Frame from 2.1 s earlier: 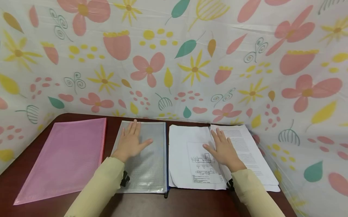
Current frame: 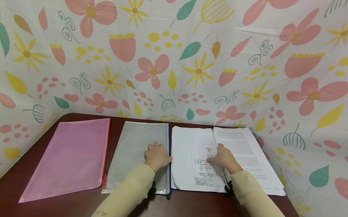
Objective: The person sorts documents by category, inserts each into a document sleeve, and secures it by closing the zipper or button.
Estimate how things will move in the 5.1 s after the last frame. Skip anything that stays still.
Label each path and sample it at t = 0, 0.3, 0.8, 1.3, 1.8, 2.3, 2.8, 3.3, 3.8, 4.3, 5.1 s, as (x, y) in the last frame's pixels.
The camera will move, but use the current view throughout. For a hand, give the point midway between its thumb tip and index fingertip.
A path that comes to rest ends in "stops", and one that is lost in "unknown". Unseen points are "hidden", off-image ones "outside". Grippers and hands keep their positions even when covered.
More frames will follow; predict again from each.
white papers with a printed diagram: (196, 159) (197, 158) (194, 156) (196, 149) (191, 147) (189, 146) (187, 147) (187, 149) (186, 148) (183, 148) (177, 147)
right hand: (219, 153) (217, 157) (219, 153) (221, 151) (215, 145) (213, 145) (211, 147) (212, 148) (211, 147) (209, 147) (204, 146)

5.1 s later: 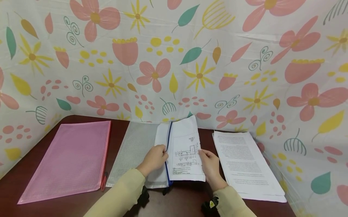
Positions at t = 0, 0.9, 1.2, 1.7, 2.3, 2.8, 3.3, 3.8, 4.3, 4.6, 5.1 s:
clear mesh document sleeve with blue zipper: (143, 154) (143, 154) (143, 154) (143, 155) (144, 155) (145, 155) (146, 155) (147, 155) (149, 154) stops
white papers with a printed diagram: (177, 151) (172, 153) (172, 153) (176, 152) (171, 153) (168, 153) (164, 153) (160, 153) (158, 153) (158, 153) (155, 153)
right hand: (205, 150) (198, 150) (199, 148) (201, 147) (197, 147) (196, 147) (192, 147) (189, 147) (186, 147) (186, 147) (183, 145)

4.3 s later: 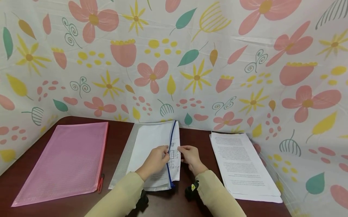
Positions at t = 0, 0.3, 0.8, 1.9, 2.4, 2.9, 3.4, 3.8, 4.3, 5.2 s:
left hand: (173, 156) (172, 155) (172, 154) (172, 153) (172, 154) (179, 170) (178, 173) stops
right hand: (184, 148) (183, 148) (181, 146) (180, 152) (177, 183) (181, 192) (181, 190) (181, 190) (180, 188) (180, 181)

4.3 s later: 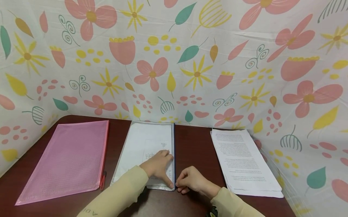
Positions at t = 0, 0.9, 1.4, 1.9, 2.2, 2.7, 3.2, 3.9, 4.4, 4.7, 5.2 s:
clear mesh document sleeve with blue zipper: (147, 156) (148, 156) (150, 156) (153, 157) (156, 157) (159, 157) stops
left hand: (180, 171) (180, 171) (182, 172) (184, 172) (187, 172) unknown
right hand: (182, 185) (182, 179) (184, 176) (186, 172) (189, 169) (193, 165) (193, 161) (192, 157) (193, 154) (192, 153) (192, 150)

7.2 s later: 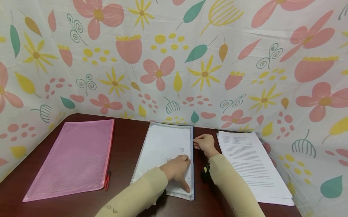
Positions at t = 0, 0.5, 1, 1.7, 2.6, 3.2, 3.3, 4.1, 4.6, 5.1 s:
clear mesh document sleeve with blue zipper: (166, 160) (166, 160) (167, 160) (167, 158) (173, 160) (181, 161) (183, 161) (186, 161) stops
right hand: (200, 139) (200, 135) (200, 130) (202, 121) (207, 140) (229, 146) (234, 149) (260, 159) (263, 163) (265, 164)

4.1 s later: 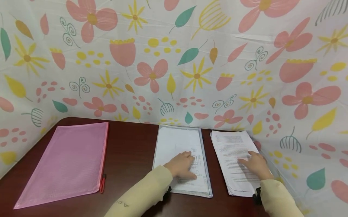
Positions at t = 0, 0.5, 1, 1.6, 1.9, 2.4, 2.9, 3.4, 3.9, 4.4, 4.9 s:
stack of white printed text pages: (241, 163) (241, 163) (241, 163) (240, 163) (241, 163) (241, 163) (242, 161) (245, 156) (239, 155) (230, 154) (221, 154)
pink mesh document sleeve with red zipper: (70, 161) (70, 161) (70, 161) (70, 161) (70, 161) (70, 161) (76, 159) (92, 155) (105, 155) (115, 154) (124, 155)
left hand: (200, 168) (183, 158) (162, 150) (128, 143) (117, 150) (108, 151) (109, 150) (122, 148) (132, 149) (140, 149) (148, 150)
right hand: (251, 156) (254, 160) (255, 161) (256, 162) (258, 162) (268, 167) (269, 159) (274, 159) (268, 159) (257, 158) (249, 156)

